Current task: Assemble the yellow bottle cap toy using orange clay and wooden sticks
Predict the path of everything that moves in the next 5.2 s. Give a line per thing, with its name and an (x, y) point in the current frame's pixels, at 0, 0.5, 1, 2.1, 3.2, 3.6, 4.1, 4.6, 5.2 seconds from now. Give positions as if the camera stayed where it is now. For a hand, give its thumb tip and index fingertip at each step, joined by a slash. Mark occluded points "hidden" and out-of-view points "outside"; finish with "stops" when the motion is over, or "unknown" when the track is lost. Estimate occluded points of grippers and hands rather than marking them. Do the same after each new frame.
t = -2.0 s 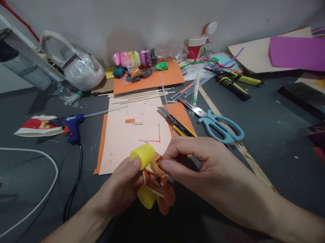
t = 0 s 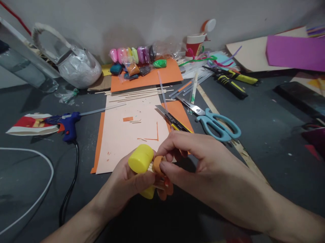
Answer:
yellow bottle cap and orange clay toy: (150, 172) (152, 175) (148, 187) (152, 198) (135, 163) (120, 150) (115, 154) (117, 178) (136, 185)
left hand: (157, 172)/(166, 172) (154, 168)/(167, 173) (140, 155)/(160, 166) (149, 163)/(176, 176) (121, 138)/(138, 132) (108, 125)/(119, 117) (101, 129)/(115, 121) (102, 146)/(126, 133) (136, 164)/(149, 146)
right hand: (163, 162)/(159, 169) (165, 156)/(159, 161) (168, 155)/(148, 152) (161, 171)/(154, 178) (152, 151)/(152, 145) (180, 121)/(182, 113) (175, 123)/(178, 116) (167, 122)/(170, 123) (152, 168)/(142, 168)

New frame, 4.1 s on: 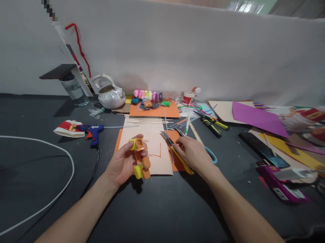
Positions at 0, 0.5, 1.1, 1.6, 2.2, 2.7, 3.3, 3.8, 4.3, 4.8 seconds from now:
yellow bottle cap and orange clay toy: (141, 157) (145, 168) (154, 174) (152, 173) (152, 174) (152, 174) (153, 174) (153, 174) (153, 172) (144, 157)
left hand: (138, 140)/(142, 137) (142, 148)/(151, 145) (157, 161)/(161, 155) (154, 156)/(163, 155) (154, 156)/(163, 155) (153, 154)/(162, 154) (150, 152)/(160, 153) (154, 157)/(161, 154) (150, 154)/(159, 150) (132, 145)/(138, 139)
right hand: (173, 146)/(175, 142) (170, 143)/(171, 145) (164, 166)/(158, 165) (161, 166)/(159, 168) (162, 166)/(158, 169) (161, 165)/(156, 167) (161, 158)/(159, 164) (160, 158)/(162, 166) (172, 145)/(172, 152) (149, 177)/(152, 149)

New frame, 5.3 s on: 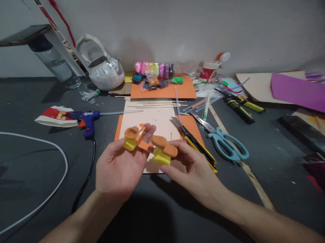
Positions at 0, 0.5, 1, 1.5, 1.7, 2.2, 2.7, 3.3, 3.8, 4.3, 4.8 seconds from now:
yellow bottle cap and orange clay toy: (150, 146) (173, 144) (172, 153) (157, 145) (149, 138) (146, 137) (146, 137) (146, 136) (145, 136) (145, 136) (148, 139)
long wooden stick: hidden hidden hidden hidden hidden hidden hidden hidden hidden (157, 93) (280, 70)
left hand: (127, 134)/(138, 129) (161, 160)/(158, 137) (166, 176)/(174, 158) (149, 138)/(165, 149) (144, 134)/(157, 139) (141, 134)/(152, 138) (144, 133)/(149, 137) (143, 132)/(156, 136) (140, 132)/(153, 135) (140, 131)/(154, 135) (144, 135)/(160, 141)
right hand: (157, 164)/(158, 150) (188, 151)/(180, 132) (191, 150)/(175, 138) (193, 126)/(188, 125) (203, 117)/(206, 120) (220, 123)/(224, 119) (187, 113)/(190, 109) (179, 108)/(181, 103) (166, 106)/(168, 100) (167, 99)/(168, 94) (192, 118)/(195, 120)

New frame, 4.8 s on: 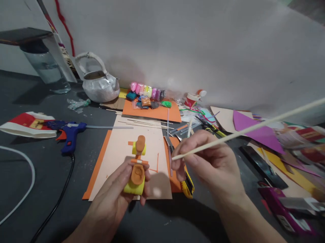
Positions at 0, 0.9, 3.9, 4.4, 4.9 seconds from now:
yellow bottle cap and orange clay toy: (138, 165) (89, 146) (141, 174) (143, 176) (144, 177)
long wooden stick: (239, 134) (156, 159) hidden (196, 201) (198, 195)
left hand: (134, 161)/(148, 166) (86, 143)/(102, 139) (144, 195)/(153, 183) (146, 198)/(157, 191) (147, 189)/(156, 189)
right hand: (181, 153)/(183, 155) (172, 176)/(188, 186) unknown

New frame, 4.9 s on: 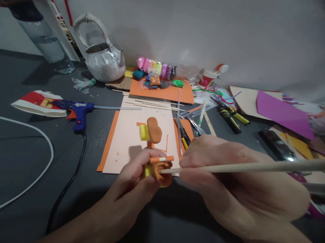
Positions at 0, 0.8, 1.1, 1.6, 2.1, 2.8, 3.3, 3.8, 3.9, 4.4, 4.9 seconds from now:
yellow bottle cap and orange clay toy: (156, 153) (156, 152) (154, 152) (121, 132) (127, 136) (143, 144) (143, 144) (142, 144) (143, 144) (143, 142) (153, 149)
long wooden stick: (234, 168) (236, 166) (242, 94) (144, 138) (150, 132) (154, 138) stops
left hand: (160, 164)/(170, 165) (160, 169)/(170, 162) (159, 172)/(163, 161) (147, 153)/(139, 143) (147, 155)/(141, 143) (157, 167)/(159, 145) (152, 164)/(155, 141) (152, 165)/(158, 144) (152, 166)/(157, 144) (155, 161)/(153, 142) (161, 169)/(166, 158)
right hand: (173, 169)/(185, 178) (174, 175)/(197, 185) (210, 103)/(203, 124) (152, 147)/(156, 144) (149, 134)/(152, 128) (159, 150)/(161, 151) (158, 155)/(160, 163) (157, 157)/(158, 167) (157, 157)/(158, 167) (168, 148)/(163, 151) (168, 155)/(163, 151)

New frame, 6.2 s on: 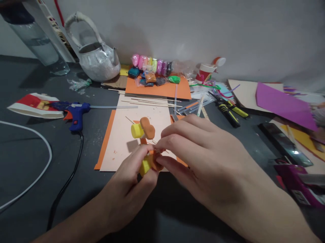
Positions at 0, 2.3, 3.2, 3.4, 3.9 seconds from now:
left hand: (154, 163)/(160, 165) (151, 165)/(164, 160) (154, 163)/(160, 144) stops
right hand: (162, 154)/(161, 159) (164, 158)/(156, 168) (166, 169)/(163, 186) (167, 168)/(163, 189) (168, 167)/(160, 185)

